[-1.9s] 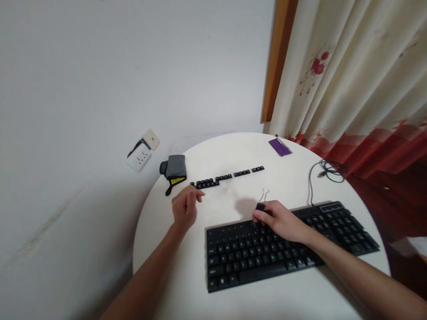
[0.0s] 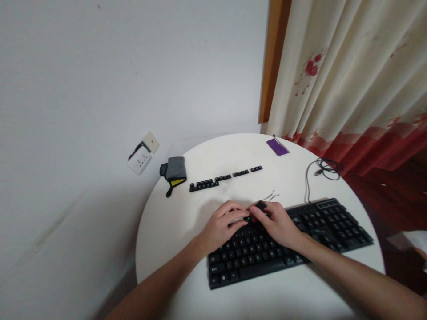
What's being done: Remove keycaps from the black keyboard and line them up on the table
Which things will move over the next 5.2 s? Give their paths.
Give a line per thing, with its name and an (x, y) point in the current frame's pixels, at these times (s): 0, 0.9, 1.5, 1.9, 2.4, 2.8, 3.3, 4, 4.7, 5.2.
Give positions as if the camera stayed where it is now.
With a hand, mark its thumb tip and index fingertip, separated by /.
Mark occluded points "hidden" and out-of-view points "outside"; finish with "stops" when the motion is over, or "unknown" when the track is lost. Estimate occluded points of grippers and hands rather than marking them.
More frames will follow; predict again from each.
wire keycap puller with black handle: (260, 205) (260, 204) (260, 212) (254, 214) (232, 182) (229, 182) (227, 181) (229, 180) (279, 185) (290, 184)
black keycap: (248, 219) (247, 222) (240, 213) (237, 218) (223, 187) (222, 186) (220, 184) stops
left hand: (245, 224)/(250, 216) (245, 223)/(250, 219) (242, 218)/(241, 211) (243, 227)/(239, 217) (177, 185)/(192, 188) (177, 186)/(193, 189) (177, 185)/(193, 190) (175, 185)/(191, 188) (228, 209)/(233, 206) (248, 283)/(258, 224)
right hand: (251, 209)/(251, 220) (250, 207)/(252, 222) (253, 213)/(245, 211) (243, 220)/(241, 217) (228, 188)/(229, 187) (227, 188)/(228, 188) (225, 186)/(227, 186) (226, 184)/(226, 184) (281, 179)/(269, 181) (281, 184)/(281, 183)

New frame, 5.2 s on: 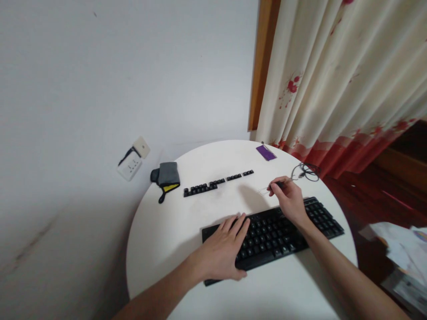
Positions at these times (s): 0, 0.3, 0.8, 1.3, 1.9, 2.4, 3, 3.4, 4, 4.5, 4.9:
wire keycap puller with black handle: (280, 185) (260, 208) (250, 210) (250, 205) (253, 209) stops
black keycap: hidden hidden hidden (249, 218) (241, 219) (242, 219) (242, 221) (242, 224) (245, 226) (245, 227) (246, 230)
left hand: (245, 280)/(253, 223) (244, 268)/(245, 216) (242, 236)/(248, 217) (242, 235)/(247, 217) (241, 224)/(241, 218) (240, 221)/(245, 217) (239, 222)/(244, 219) (240, 224)/(244, 222) (243, 226)/(246, 224) (244, 228)/(245, 226) (245, 230)/(247, 230)
right hand: (272, 184)/(272, 184) (250, 210)/(250, 212) (246, 215)/(248, 219) (246, 207)/(250, 217) (247, 211)/(243, 217) (246, 209)/(246, 222) (245, 209)/(246, 222) (244, 209)/(245, 223) (247, 208)/(242, 217) (246, 210)/(245, 224) (245, 209)/(239, 210)

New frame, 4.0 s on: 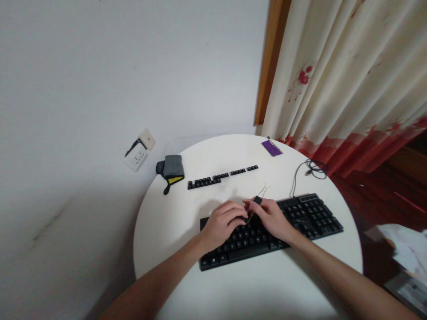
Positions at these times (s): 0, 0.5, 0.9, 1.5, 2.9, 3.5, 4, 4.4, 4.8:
wire keycap puller with black handle: (258, 201) (256, 202) (256, 202) (255, 206) (256, 192) (231, 179) stops
black keycap: (247, 220) (247, 221) (248, 224) (248, 228) (241, 195) (225, 184) (223, 181) stops
left hand: (245, 220)/(249, 219) (246, 223)/(248, 220) (247, 224)/(249, 224) (249, 232)/(252, 228) (212, 194)/(221, 194) (190, 183)/(201, 187) stops
right hand: (250, 202)/(245, 211) (249, 205)/(248, 218) (248, 204)/(242, 205) (246, 210)/(251, 219) (242, 198)/(243, 197) (228, 185)/(228, 182) stops

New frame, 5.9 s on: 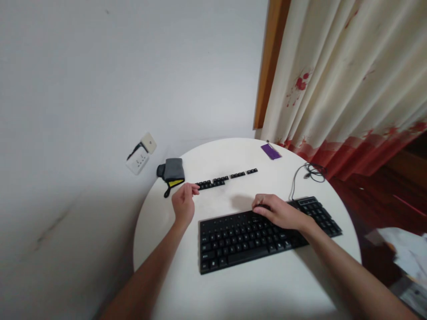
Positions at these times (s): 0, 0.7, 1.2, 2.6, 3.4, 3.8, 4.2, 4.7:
wire keycap puller with black handle: (262, 206) (256, 207) (258, 196) (253, 203) (248, 210) (248, 213) (253, 198) (238, 181)
black keycap: hidden hidden (250, 212) (242, 215) (233, 208) (236, 213) (239, 200) (231, 185)
left hand: (189, 185)/(199, 189) (193, 185)/(202, 192) (213, 193)/(217, 196) (240, 218)/(245, 215) (235, 211)/(236, 207) (238, 220)/(236, 210) (219, 199)/(225, 198) (199, 187)/(208, 191)
right hand: (255, 209)/(254, 214) (250, 211)/(253, 219) (250, 197)/(249, 207) (245, 203)/(246, 215) (243, 209)/(240, 215) (241, 217)/(236, 212) (240, 202)/(239, 199) (235, 189)/(234, 185)

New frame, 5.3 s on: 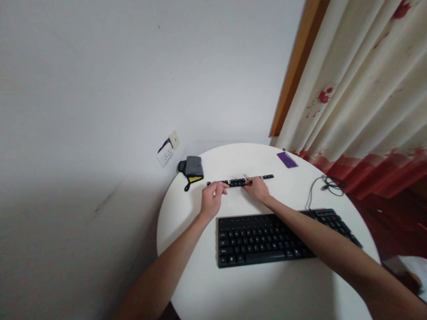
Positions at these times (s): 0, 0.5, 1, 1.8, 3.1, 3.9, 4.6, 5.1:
wire keycap puller with black handle: (249, 181) (249, 182) (249, 181) (279, 179) (280, 207) (284, 195) (276, 205) (277, 203)
black keycap: hidden hidden hidden hidden hidden (273, 207) (266, 213) (268, 220)
left hand: (222, 184)/(229, 188) (222, 184)/(229, 188) (223, 184)/(229, 190) (198, 175)/(208, 179) (204, 176)/(211, 181) (234, 190)/(236, 190) (261, 217)/(265, 216) (265, 223)/(268, 221)
right hand: (246, 187)/(246, 186) (246, 187)/(246, 186) (246, 187)/(246, 186) (276, 175)/(269, 179) (275, 210)/(276, 218) (279, 195)/(270, 200) (270, 204)/(262, 212) (270, 203)/(263, 213)

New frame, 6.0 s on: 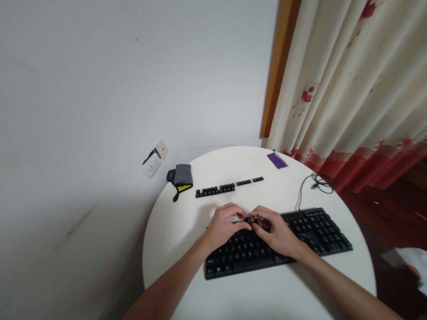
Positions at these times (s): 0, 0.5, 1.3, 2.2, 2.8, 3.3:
wire keycap puller with black handle: (262, 221) (255, 189) (245, 185) (243, 185) (271, 187) (280, 207)
black keycap: (250, 220) (247, 193) (239, 189) stops
left hand: (253, 227)/(246, 222) (212, 191)/(221, 196) (195, 185)/(207, 191) (196, 185)/(208, 192) (177, 183)/(193, 188) (185, 184)/(198, 189)
right hand: (254, 224)/(251, 226) (249, 195)/(248, 194) (242, 192)/(243, 192) (240, 191)/(240, 190) (268, 180)/(260, 187) (274, 209)/(274, 216)

